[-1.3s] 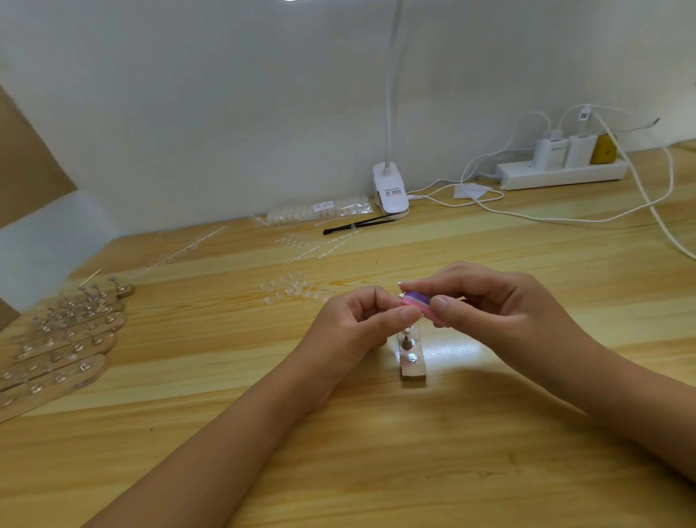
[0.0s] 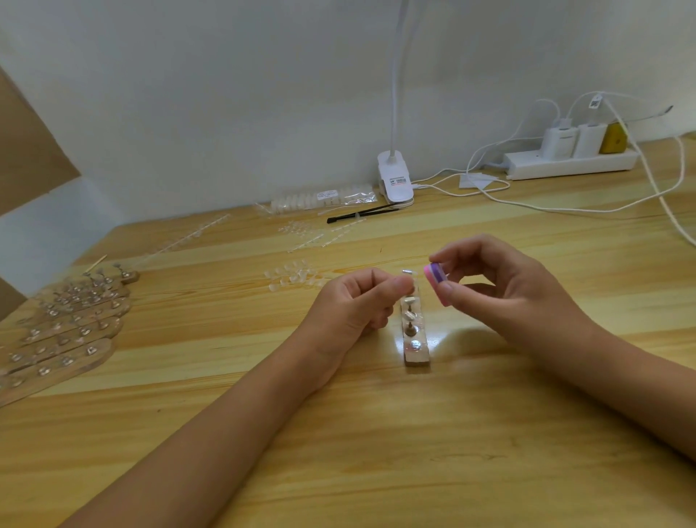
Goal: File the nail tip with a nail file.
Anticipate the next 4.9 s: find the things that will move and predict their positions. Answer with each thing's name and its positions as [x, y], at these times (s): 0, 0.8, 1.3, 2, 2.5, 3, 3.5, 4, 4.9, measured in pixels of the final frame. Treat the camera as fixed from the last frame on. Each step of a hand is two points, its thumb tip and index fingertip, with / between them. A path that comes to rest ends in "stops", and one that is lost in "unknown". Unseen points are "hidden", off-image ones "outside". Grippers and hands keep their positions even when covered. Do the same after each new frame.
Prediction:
pink and purple nail buffer: [437, 282] [443, 278] [446, 277] [453, 267] [448, 264] [440, 271] [436, 279] stops
wooden holder strip with nail stands: [413, 329] [415, 325] [413, 327] [419, 355] stops
nail tip on small metal stand: [408, 274] [408, 274] [408, 274] [405, 297] [402, 260] [409, 270] [414, 276] [414, 271] hidden
left hand: [410, 279]/[410, 296] [422, 318]/[388, 331] [420, 324]/[372, 317] [412, 302]/[406, 298] [396, 271]/[400, 265] [407, 273]/[414, 260] [419, 283]/[421, 267] [417, 279]/[422, 267] [431, 292]/[432, 278]
right hand: [440, 291]/[430, 263] [432, 279]/[432, 257] [440, 276]/[434, 254] [456, 262]/[443, 246] [456, 269]/[441, 237] [439, 282]/[439, 248] [448, 281]/[428, 253] [447, 280]/[422, 258] [448, 277]/[422, 253]

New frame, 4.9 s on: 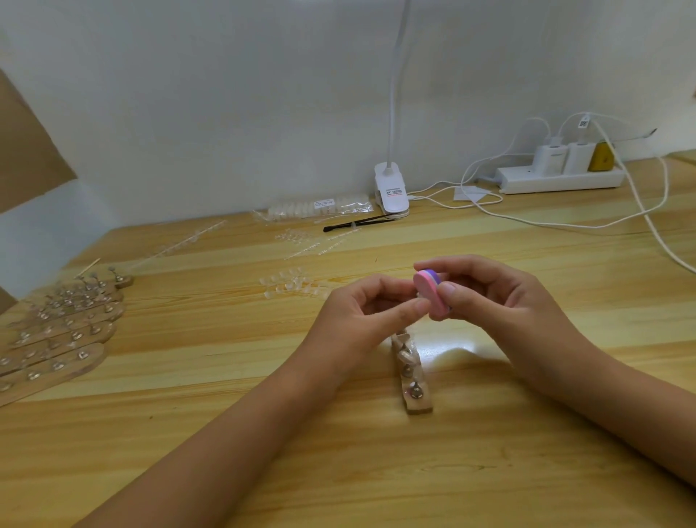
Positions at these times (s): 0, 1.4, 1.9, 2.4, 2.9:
left hand: [425, 304]/[425, 289] [424, 301]/[424, 288] [416, 292]/[416, 277] [419, 285]/[411, 275] [410, 286]/[410, 273]
right hand: [441, 290]/[417, 265] [441, 292]/[410, 263] [444, 290]/[444, 268] [433, 299]/[435, 267] [429, 297]/[442, 266]

